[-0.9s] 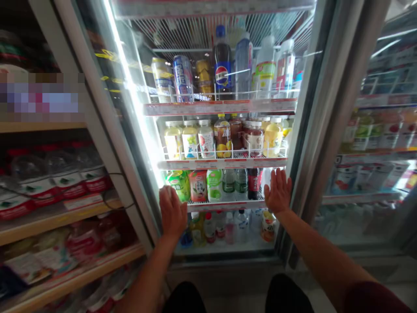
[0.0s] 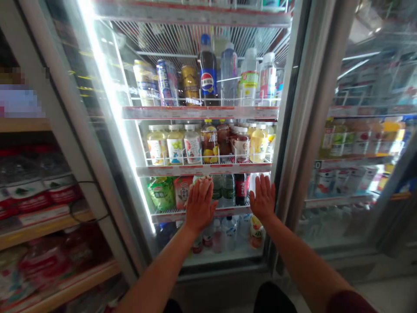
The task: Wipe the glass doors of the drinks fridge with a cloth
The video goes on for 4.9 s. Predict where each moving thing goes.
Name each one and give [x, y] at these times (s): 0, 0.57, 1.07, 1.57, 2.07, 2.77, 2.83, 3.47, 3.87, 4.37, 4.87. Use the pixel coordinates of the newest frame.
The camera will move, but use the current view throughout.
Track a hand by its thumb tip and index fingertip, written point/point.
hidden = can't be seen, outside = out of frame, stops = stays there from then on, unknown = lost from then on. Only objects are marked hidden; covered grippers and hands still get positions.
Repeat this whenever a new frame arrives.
small beige cloth: [203, 181] [225, 175] [235, 188] [256, 184] [268, 177] [214, 170] [202, 176] [164, 145] [191, 147] [229, 157] [255, 171]
left hand: [213, 195]/[210, 178] [236, 202]/[233, 181] [186, 198]/[182, 181] [172, 192]/[166, 176] stops
right hand: [251, 192]/[257, 179] [250, 192]/[257, 179] [237, 196]/[232, 187] [257, 192]/[258, 181] [263, 186]/[272, 174] [214, 185]/[208, 171] [207, 187]/[198, 173] [173, 172]/[161, 155] [198, 171]/[186, 155] [234, 178]/[228, 164] [256, 187]/[256, 174]

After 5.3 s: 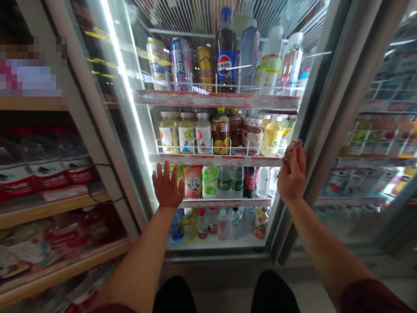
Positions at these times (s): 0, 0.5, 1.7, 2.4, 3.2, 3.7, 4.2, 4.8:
small beige cloth: [292, 150] [267, 138] [187, 147] [172, 150] [253, 140] [271, 164] [283, 175] [262, 182]
right hand: [285, 169]/[292, 154] [265, 158]/[268, 141] [197, 165]/[184, 148] [185, 162]/[169, 149] [253, 160]/[250, 145] [270, 179]/[271, 165] [279, 185]/[285, 171] [259, 189]/[264, 176]

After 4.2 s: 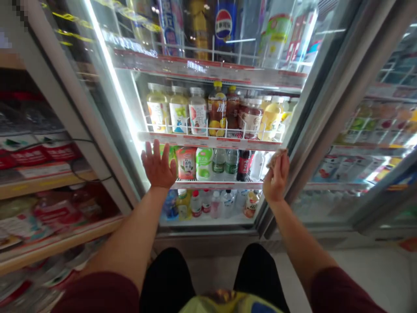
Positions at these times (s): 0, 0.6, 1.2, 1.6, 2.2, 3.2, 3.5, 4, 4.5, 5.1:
small beige cloth: [277, 160] [256, 166] [215, 121] [187, 129] [147, 98] [177, 156] [218, 129] [235, 159] [263, 166] [267, 174]
right hand: [272, 170]/[279, 156] [252, 173]/[257, 160] [218, 149]/[213, 129] [197, 151]/[184, 134] [155, 126]/[134, 108] [192, 163]/[172, 154] [220, 152]/[209, 138] [240, 172]/[232, 162] [262, 176]/[264, 165] [264, 181]/[271, 169]

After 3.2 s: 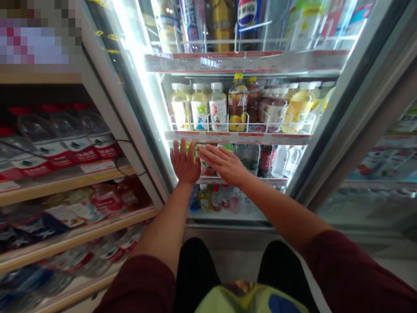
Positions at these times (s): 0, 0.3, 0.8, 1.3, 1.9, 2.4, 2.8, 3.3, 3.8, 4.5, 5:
small beige cloth: [203, 151] [243, 122] [260, 153] [291, 160] [296, 169] [244, 151] [197, 145] [175, 133] [183, 152] [213, 168] [207, 168]
left hand: [199, 157]/[193, 142] [199, 157]/[192, 142] [199, 157]/[192, 142] [198, 157]/[192, 142] [198, 157]/[192, 142] [197, 157]/[192, 142] [197, 157]/[192, 143] [195, 162]/[187, 147] [199, 158]/[183, 154] [215, 172]/[210, 157] [208, 169]/[206, 160]
right hand: [216, 158]/[198, 150] [245, 147]/[234, 132] [265, 167]/[257, 156] [289, 171]/[293, 159] [291, 176]/[300, 163] [250, 163]/[245, 151] [210, 156]/[195, 142] [185, 155]/[168, 137] [247, 167]/[243, 155] unknown

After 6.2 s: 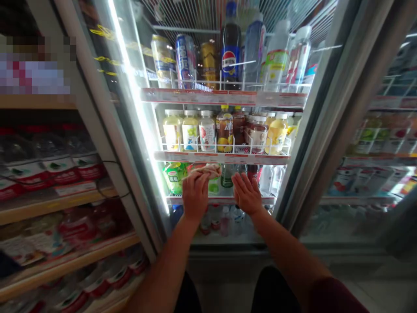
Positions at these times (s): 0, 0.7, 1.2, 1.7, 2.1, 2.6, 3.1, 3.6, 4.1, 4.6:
small beige cloth: [205, 170] [212, 172] [228, 154] [225, 153] [221, 162] [202, 168] [197, 165] [173, 166] [160, 173] [157, 168]
left hand: [207, 185]/[210, 177] [212, 177]/[214, 171] [226, 164]/[230, 155] [223, 163]/[231, 154] [213, 167]/[222, 161] [197, 176]/[203, 169] [198, 175]/[198, 168] [177, 177]/[174, 171] [167, 183]/[160, 173] [165, 180]/[154, 169]
right hand: [234, 188]/[231, 177] [235, 189]/[231, 177] [235, 190]/[230, 178] [250, 185]/[250, 174] [254, 175]/[256, 161] [251, 178]/[257, 165] [252, 178]/[257, 165] [253, 179]/[255, 165] stops

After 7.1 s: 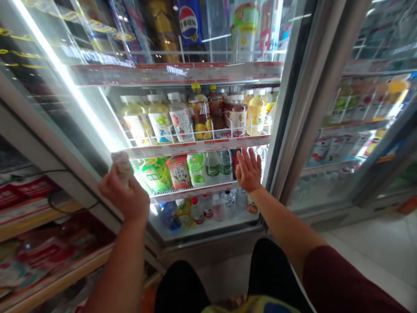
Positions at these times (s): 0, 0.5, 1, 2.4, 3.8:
small beige cloth: [122, 166] [126, 167] [156, 155] [205, 156] [240, 158]
left hand: [139, 183]/[119, 172] [147, 181]/[122, 172] [168, 173]/[153, 160] [201, 170]/[205, 157] [175, 182]/[166, 169]
right hand: [237, 166]/[236, 152] [238, 166]/[238, 152] [238, 167]/[239, 153] [237, 168]/[237, 154] [235, 173]/[229, 163]

